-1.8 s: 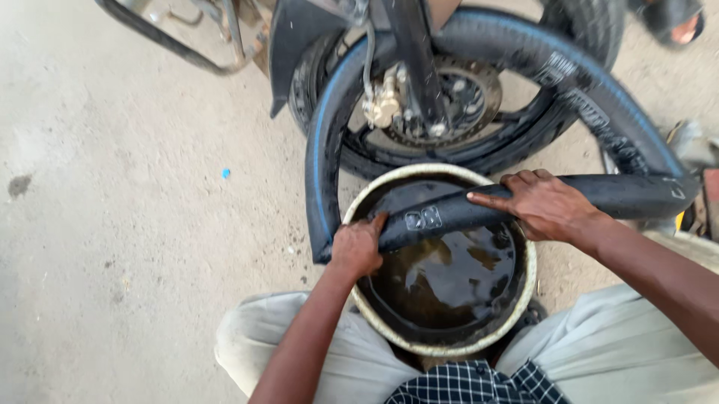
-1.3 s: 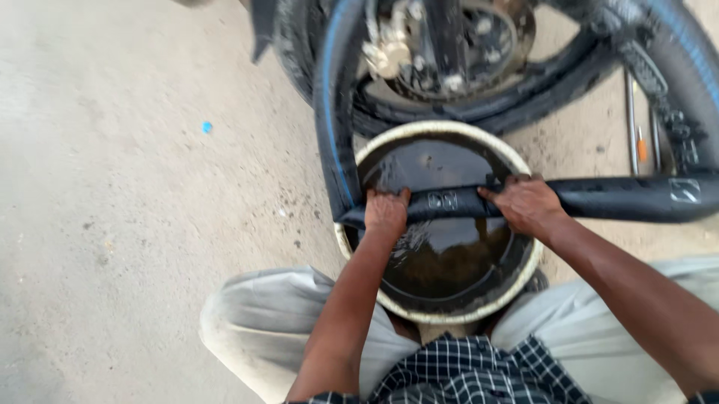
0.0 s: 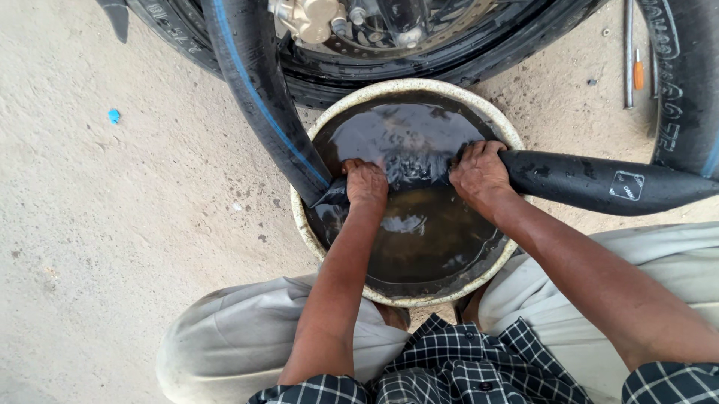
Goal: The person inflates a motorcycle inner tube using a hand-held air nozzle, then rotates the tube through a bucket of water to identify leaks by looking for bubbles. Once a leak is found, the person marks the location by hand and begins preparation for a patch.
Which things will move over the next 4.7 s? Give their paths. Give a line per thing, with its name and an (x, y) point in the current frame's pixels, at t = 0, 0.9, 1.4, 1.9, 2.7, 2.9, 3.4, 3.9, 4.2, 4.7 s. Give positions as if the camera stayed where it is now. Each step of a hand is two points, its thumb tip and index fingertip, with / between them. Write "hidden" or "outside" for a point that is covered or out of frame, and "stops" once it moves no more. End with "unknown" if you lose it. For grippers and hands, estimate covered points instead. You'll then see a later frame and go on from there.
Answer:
left hand: (374, 179)/(370, 168) (374, 178)/(372, 169) (375, 178)/(379, 160) (377, 186)/(373, 171) (374, 178)/(374, 167) (375, 177)/(377, 163) (377, 172)/(375, 168) (373, 177)/(378, 161) (373, 174)/(374, 156) (342, 220)/(339, 179)
right hand: (465, 171)/(466, 155) (466, 177)/(470, 164) (465, 175)/(469, 164) (461, 173)/(465, 161) (460, 172)/(464, 160) (462, 178)/(466, 166) (458, 177)/(464, 162) (460, 176)/(466, 163) (459, 179)/(463, 167) (523, 193)/(488, 128)

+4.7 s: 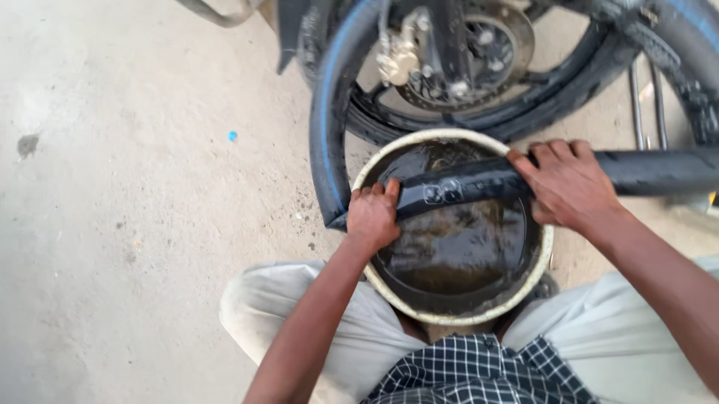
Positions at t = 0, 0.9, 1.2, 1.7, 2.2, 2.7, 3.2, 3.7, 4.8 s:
black inner tube with blue stripe: (452, 187) (463, 164) (465, 166) (462, 166) stops
left hand: (389, 219)/(393, 184) (408, 193)/(409, 149) (408, 192)/(408, 151) (405, 192)/(405, 151) (403, 194)/(403, 150) stops
right hand: (541, 204)/(512, 149) (482, 186)/(495, 124) (482, 182)/(498, 129) (475, 183)/(492, 132) (478, 184)/(489, 131) (502, 178)/(496, 132) (502, 185)/(493, 133) (496, 183)/(485, 131) (473, 185)/(483, 132)

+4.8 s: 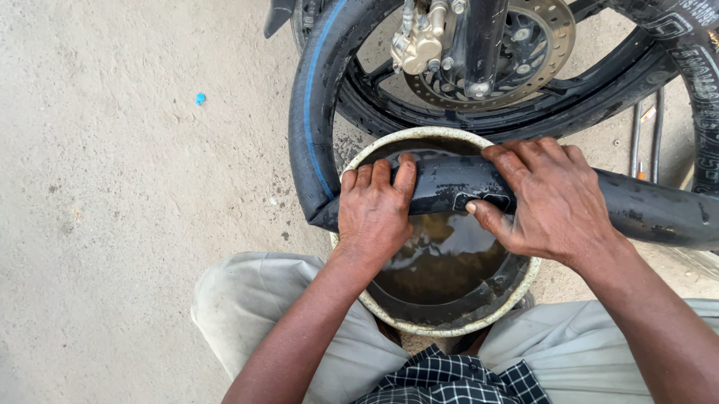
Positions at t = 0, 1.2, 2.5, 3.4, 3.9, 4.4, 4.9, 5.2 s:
black inner tube with blue stripe: (464, 184) (468, 179) (480, 92) (497, 89) (496, 88) (495, 83) (488, 102) (488, 106)
left hand: (395, 204)/(404, 155) (394, 190)/(410, 140) (456, 30)/(421, 17) (478, 36)/(437, 24) (479, 37)/(438, 23) (483, 36)/(442, 25) (467, 56)/(424, 43) (464, 58)/(425, 42)
right hand: (477, 209)/(494, 152) (496, 221)/(500, 135) (478, 161)/(529, 47) (499, 156)/(500, 111) (493, 155)/(497, 109) (493, 152)/(502, 110) (487, 161)/(495, 120) (488, 161)/(489, 127)

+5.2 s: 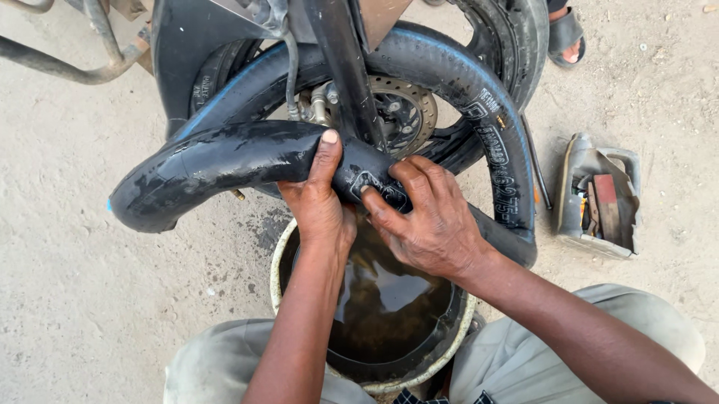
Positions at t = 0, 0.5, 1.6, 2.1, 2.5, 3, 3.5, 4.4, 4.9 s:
black inner tube with blue stripe: (363, 172) (368, 169) (369, 161) (372, 161) stops
left hand: (331, 139)/(301, 128) (339, 135)/(314, 128) (343, 131)/(309, 118) (345, 128)/(312, 115) (347, 125)/(313, 113) (345, 125)/(313, 115) (344, 125)/(310, 111) (352, 130)/(320, 119) (348, 132)/(317, 123)
right hand: (378, 216)/(364, 191) (381, 217)/(374, 191) (385, 209)/(373, 176) (388, 208)/(378, 166) (390, 206)/(378, 175) (386, 209)/(377, 188) (386, 206)/(379, 179) (392, 177)/(404, 138) (388, 180)/(399, 138)

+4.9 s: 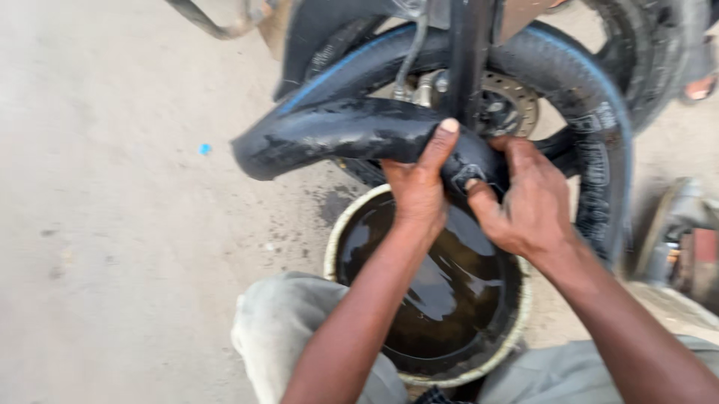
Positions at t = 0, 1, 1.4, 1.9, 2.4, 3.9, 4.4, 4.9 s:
black inner tube with blue stripe: (469, 162) (475, 165) (478, 160) (481, 161) (479, 169) (411, 149) (637, 273) (487, 173)
left hand: (449, 127)/(418, 113) (456, 133)/(425, 116) (461, 139)/(433, 126) (466, 142)/(437, 129) (461, 130)/(430, 114) (397, 125)/(408, 101) unknown
right hand: (475, 183)/(497, 144) (481, 186)/(500, 147) (482, 176)/(501, 149) (484, 179)/(501, 153) (488, 204)/(501, 174) (429, 218)/(430, 172) (572, 245)/(642, 197) (467, 271)/(499, 189)

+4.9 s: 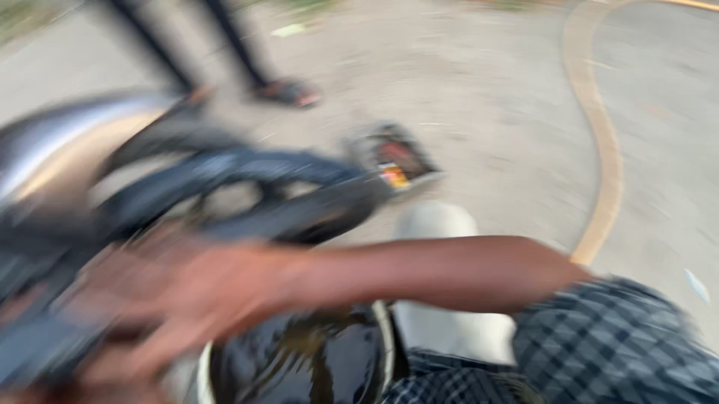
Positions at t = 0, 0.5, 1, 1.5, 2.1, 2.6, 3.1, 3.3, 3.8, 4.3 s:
black inner tube with blue stripe: (51, 342) (164, 283) (164, 272) (167, 263) (168, 276) (182, 265) (179, 285) (186, 287) (148, 318) outside
right hand: (146, 377)/(76, 336) (200, 302)/(163, 247) (195, 288)/(173, 235) (186, 272)/(177, 237) (256, 322)/(208, 282) (240, 346)/(195, 279) (230, 365)/(190, 295) (221, 345)/(188, 290) (277, 276)/(246, 237) outside

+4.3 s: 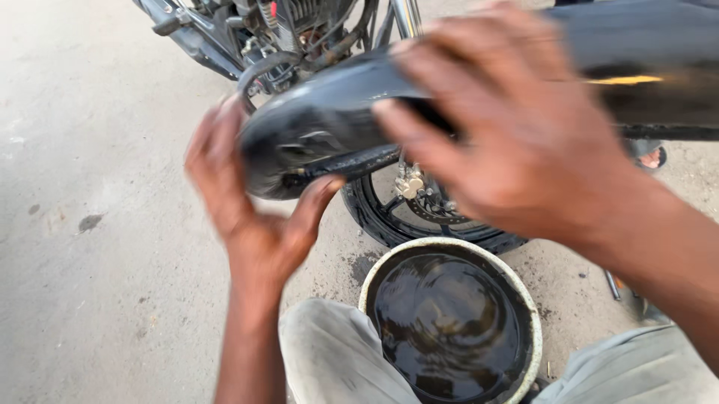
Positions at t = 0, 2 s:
black inner tube with blue stripe: (359, 112) (429, 127)
left hand: (332, 179)/(248, 130) (227, 114)/(217, 100)

